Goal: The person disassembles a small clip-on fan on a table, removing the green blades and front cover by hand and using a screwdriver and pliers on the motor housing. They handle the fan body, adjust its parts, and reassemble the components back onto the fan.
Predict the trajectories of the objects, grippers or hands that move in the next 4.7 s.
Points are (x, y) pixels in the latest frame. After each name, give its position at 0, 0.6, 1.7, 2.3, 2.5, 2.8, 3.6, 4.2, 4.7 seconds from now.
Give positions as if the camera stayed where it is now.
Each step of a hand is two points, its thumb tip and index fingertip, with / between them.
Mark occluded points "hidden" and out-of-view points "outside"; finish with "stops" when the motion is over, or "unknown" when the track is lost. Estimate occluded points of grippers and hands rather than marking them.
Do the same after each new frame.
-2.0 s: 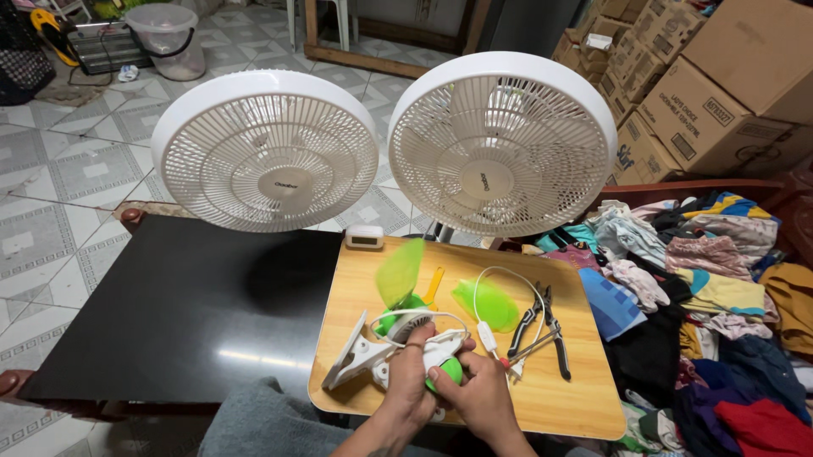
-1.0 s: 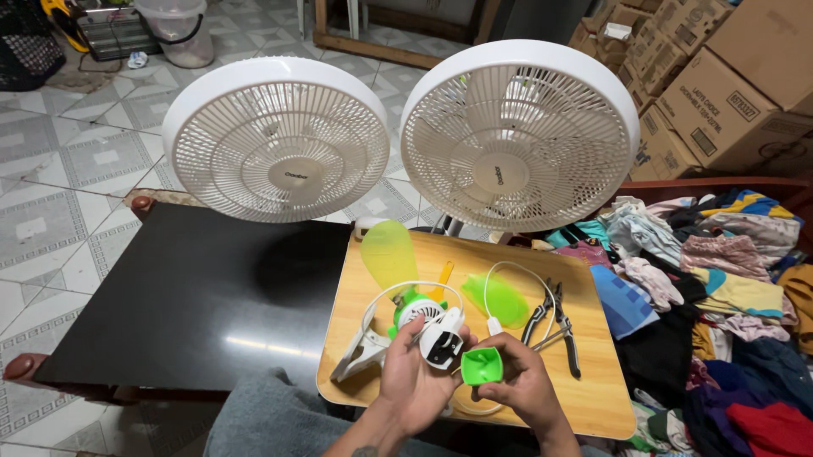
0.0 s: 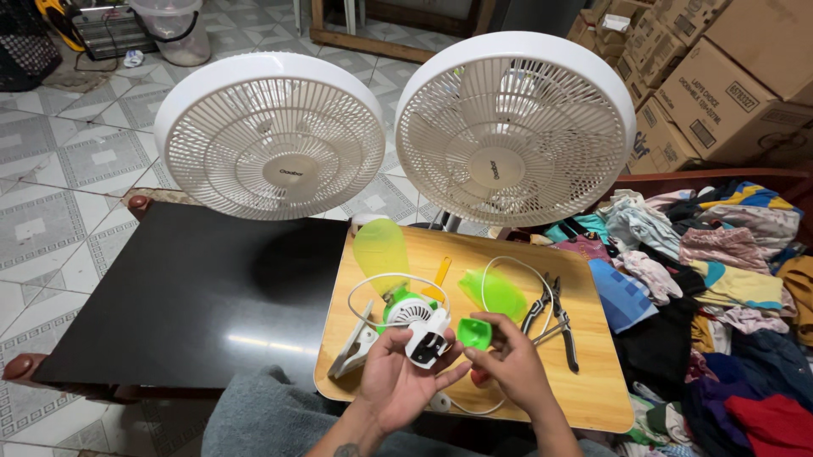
small white and green clip-on fan: (414, 324) (423, 325) (426, 323) (419, 324) (412, 319) (418, 318) (383, 289) (418, 308) (404, 301)
green plastic motor cap: (474, 334) hidden hidden (453, 344) stops
red-handled screwdriver: (485, 372) (485, 372) (485, 372) (485, 372) (485, 372) (485, 372) (485, 372) (485, 372) (475, 355)
left hand: (409, 332)/(440, 324) (418, 333)/(453, 337) (402, 316)/(443, 330) (428, 330)/(438, 349) (410, 327)/(428, 342) (410, 330)/(436, 334) (361, 286)/(401, 293) (393, 302)/(429, 312) (378, 299)/(416, 303)
right hand: (469, 351)/(473, 321) (457, 363)/(462, 349) (460, 355)/(466, 328) (456, 350)/(458, 324) (431, 367)/(439, 341) (446, 352)/(449, 342) (538, 320)/(542, 314) (568, 338)/(582, 318) (527, 352)/(525, 340)

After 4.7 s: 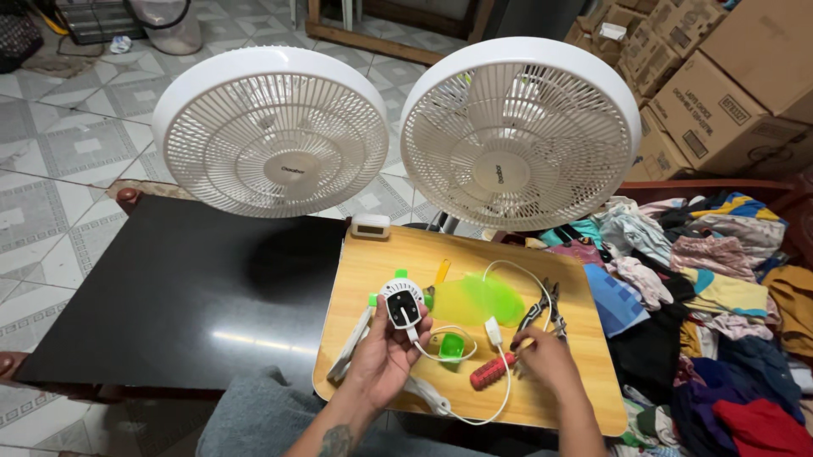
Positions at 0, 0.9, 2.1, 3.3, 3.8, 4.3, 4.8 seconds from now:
small white and green clip-on fan: (401, 302) (410, 312) (354, 284) (369, 289) (361, 292) stops
red-handled screwdriver: (499, 367) (483, 358) (559, 363) (571, 308) (413, 335) (390, 324) (428, 346)
left hand: (376, 300)/(414, 305) (385, 310)/(421, 316) (329, 292)/(368, 285) (343, 294)/(382, 296) (342, 300)/(377, 298) stops
right hand: (520, 354)/(518, 343) (518, 365)/(516, 349) (552, 382)/(559, 369) (592, 305)/(600, 306) (445, 332)/(440, 326) (447, 337)/(444, 331) (475, 352)/(473, 341)

